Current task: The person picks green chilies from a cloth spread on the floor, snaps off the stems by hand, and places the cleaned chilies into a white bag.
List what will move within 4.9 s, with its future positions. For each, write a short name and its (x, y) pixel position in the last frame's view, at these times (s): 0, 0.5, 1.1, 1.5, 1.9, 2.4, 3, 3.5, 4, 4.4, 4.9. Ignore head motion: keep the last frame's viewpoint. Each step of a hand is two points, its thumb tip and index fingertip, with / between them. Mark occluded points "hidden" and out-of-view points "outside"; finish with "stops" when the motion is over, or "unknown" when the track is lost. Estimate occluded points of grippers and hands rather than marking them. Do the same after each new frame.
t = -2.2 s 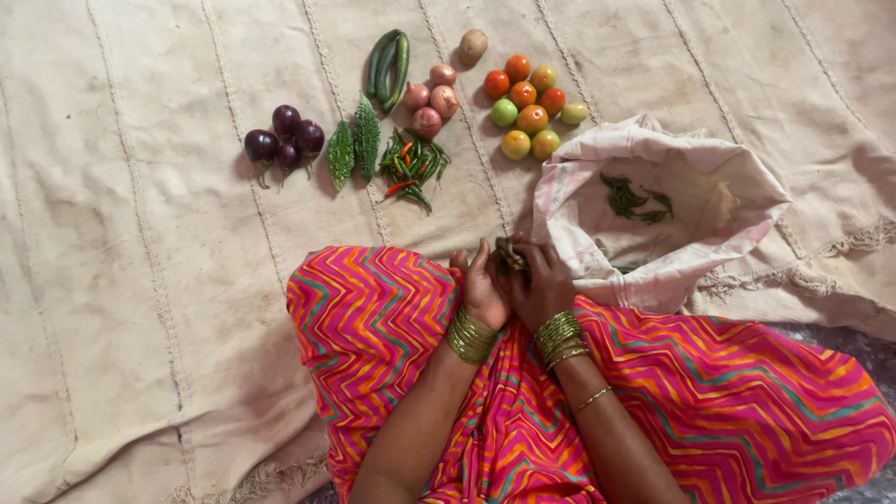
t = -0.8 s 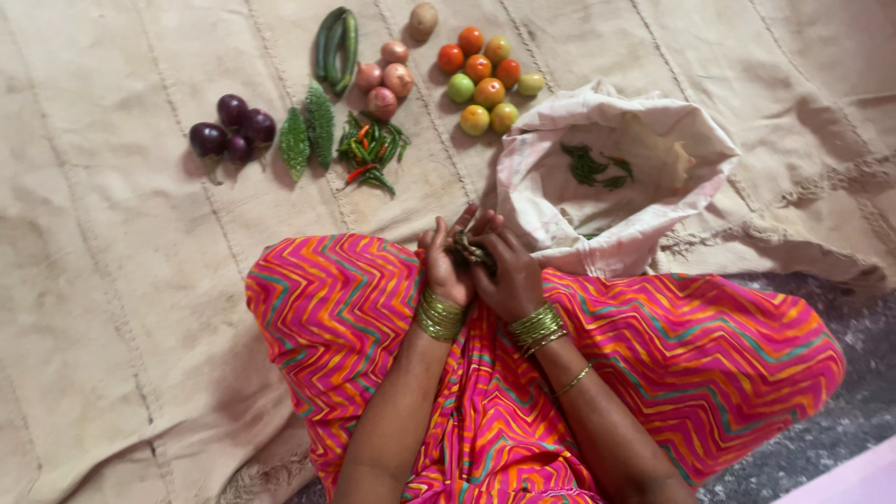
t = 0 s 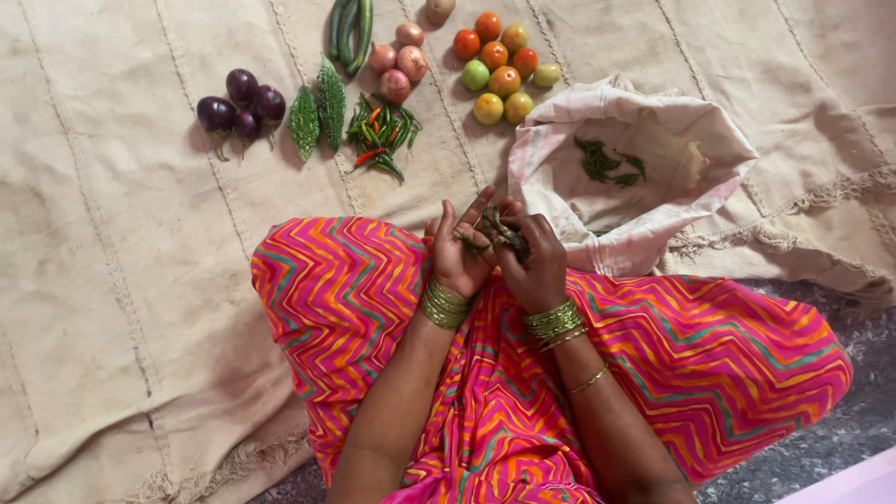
small crumpled dark rag: (504, 234) (489, 235) (497, 227) (511, 216) (509, 223) (499, 228) (487, 233) (485, 239) (479, 232) (470, 235) (481, 234)
green chili: (472, 244) (469, 245) (465, 238) (407, 185) hidden hidden hidden hidden hidden hidden hidden
left hand: (444, 196)/(492, 184) (452, 206)/(493, 197) (449, 215)/(472, 207) (387, 163)/(391, 161) (326, 149)/(351, 135) (565, 146)/(572, 146) (606, 179)/(608, 169) (632, 156)/(632, 153) (622, 165)/(621, 156) (612, 163)/(608, 165) (617, 165)/(622, 158)
right hand: (500, 244)/(503, 220) (489, 246)/(493, 222) (493, 235)/(498, 212) (507, 220)/(515, 208) (507, 230)/(514, 212) (500, 244)/(504, 225) (489, 255)/(491, 236) (485, 253)/(487, 234) (476, 256)/(480, 238) (474, 256)/(477, 237) (475, 248)/(483, 226)

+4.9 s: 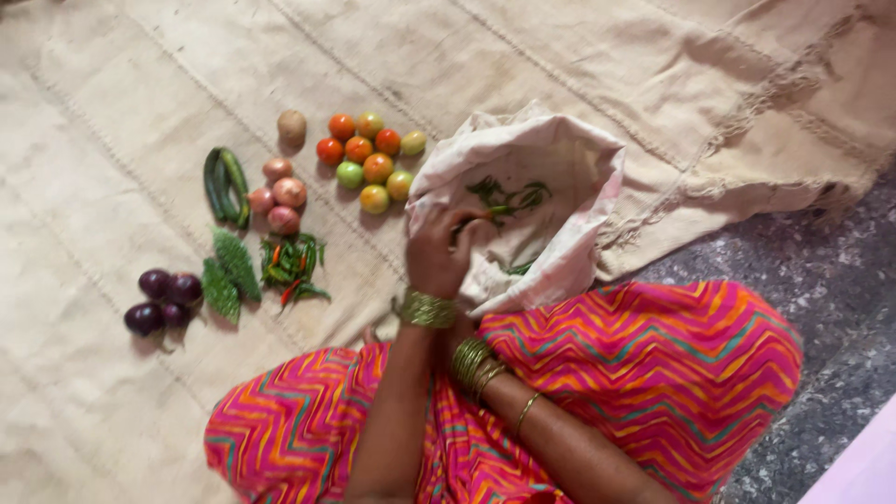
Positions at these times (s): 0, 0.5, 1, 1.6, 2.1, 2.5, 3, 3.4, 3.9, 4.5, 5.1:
small crumpled dark rag: (400, 321) (400, 324) (403, 330) (406, 338) (425, 303) (413, 309) (394, 337) (390, 341) (393, 340) (397, 331) (403, 325)
few green and orange chilies: (483, 218) (383, 302) (385, 318) (394, 308) (372, 306) (381, 299) (396, 334) (391, 322) (394, 322) (401, 324) (404, 320)
left hand: (475, 224)/(477, 215) (374, 305)/(371, 302) (376, 320)/(374, 315) (391, 310)/(397, 300) (364, 299)/(365, 293) (366, 298)/(367, 296) (393, 297)/(393, 300) (393, 301)/(395, 301) (394, 304)/(395, 303) (398, 306)/(394, 306) (402, 305)/(398, 306)
right hand: (410, 327)/(411, 303) (394, 327)/(390, 289) (394, 324)/(398, 313) (399, 323)/(400, 310) (421, 305)/(425, 277) (408, 325)/(411, 287) (398, 341)/(389, 317) (396, 345)/(386, 325) (397, 345)/(385, 328) (400, 339)/(388, 321) (405, 333)/(394, 313)

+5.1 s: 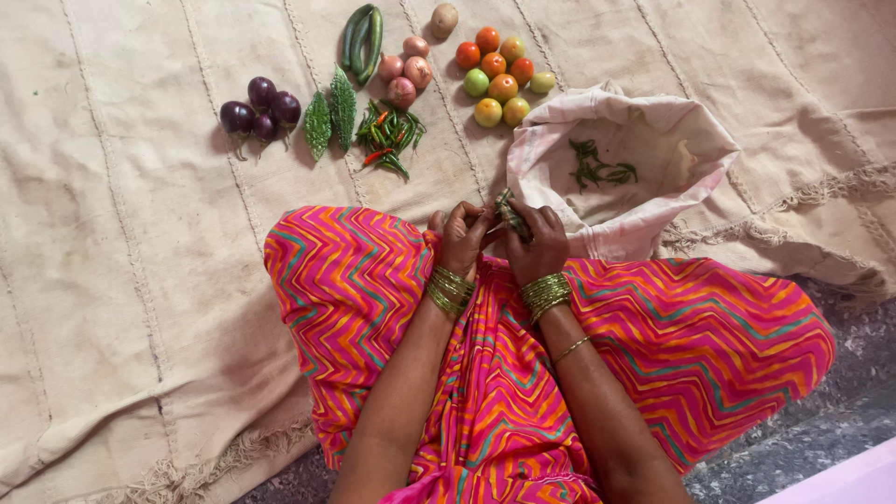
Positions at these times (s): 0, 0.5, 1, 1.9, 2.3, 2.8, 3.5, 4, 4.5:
small crumpled dark rag: (512, 216) (502, 219) (500, 222) (494, 220) (486, 222) (485, 222) (487, 221) (492, 219) (497, 216)
few green and orange chilies: (497, 221) (491, 212) (489, 208) (490, 205) (490, 201) stops
right hand: (508, 224)/(512, 200) (500, 227)/(501, 204) (497, 228)/(498, 205) (494, 227)/(494, 204) (489, 232)/(485, 208) (488, 233)/(484, 207) (494, 228)/(489, 203) (492, 227)/(489, 206) (496, 222)/(497, 199)

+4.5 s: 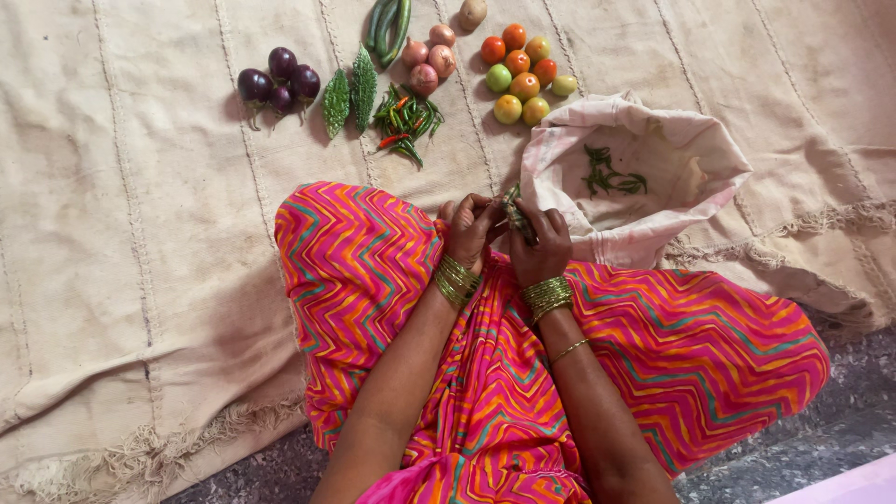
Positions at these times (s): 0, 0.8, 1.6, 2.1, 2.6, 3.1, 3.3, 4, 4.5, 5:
small crumpled dark rag: (517, 216) (516, 214) (512, 219) (549, 206) (523, 211) (539, 207) (536, 208) (527, 211) stops
few green and orange chilies: (510, 196) (510, 195) (509, 194) (509, 199) (502, 208) (501, 205) (509, 209) stops
right hand: (515, 221)/(519, 199) (516, 221)/(522, 199) (513, 221)/(518, 200) (542, 211)/(550, 194) (526, 217)/(528, 198) (539, 215)/(542, 193) (540, 214)/(543, 192) (528, 219)/(531, 197) stops

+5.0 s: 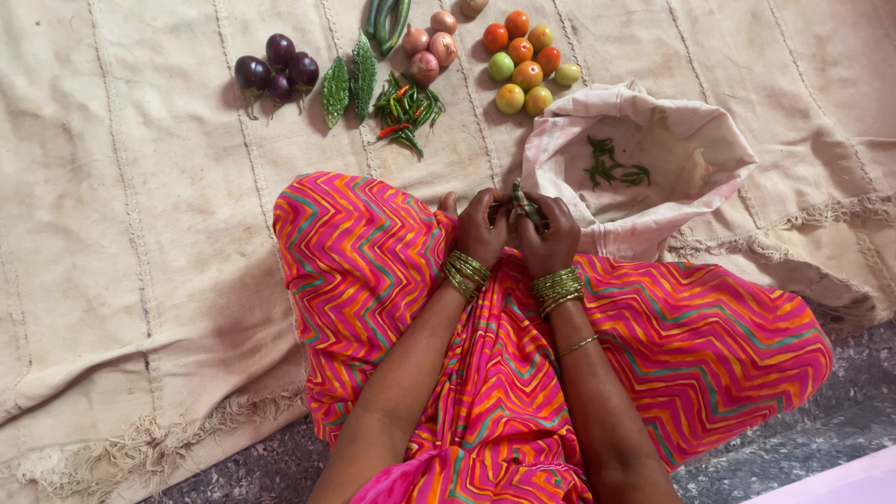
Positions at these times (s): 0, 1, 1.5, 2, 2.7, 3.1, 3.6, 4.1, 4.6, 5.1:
few green and orange chilies: (510, 207) (509, 206) (504, 209) (505, 209) (508, 210) (507, 210) (507, 211) (506, 208) (500, 192) (415, 91)
left hand: (505, 206)/(504, 195) (504, 206)/(502, 196) (505, 207)/(504, 197) (505, 206)/(503, 197) (503, 206)/(503, 197) (505, 207)/(504, 198) (506, 207)/(504, 199) (503, 203)/(502, 197) (489, 193)/(487, 190) (411, 82)/(405, 82)

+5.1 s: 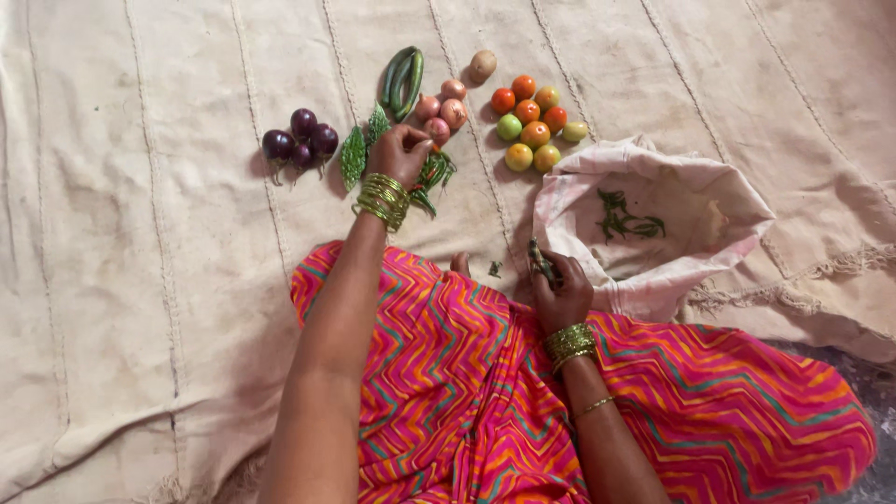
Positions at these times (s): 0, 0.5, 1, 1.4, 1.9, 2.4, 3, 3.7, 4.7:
small crumpled dark rag: (543, 265) (528, 252) hidden hidden hidden hidden hidden hidden (531, 266)
short green chilies: hidden hidden hidden hidden hidden hidden hidden (615, 172) (516, 250)
left hand: (430, 141)/(424, 141) (422, 151)/(410, 124) (613, 199)/(619, 195) (618, 176)/(623, 175) (610, 212)/(609, 216) (645, 202)/(646, 204) (673, 216)/(667, 219) (615, 170)/(618, 162) (499, 241)/(502, 240)

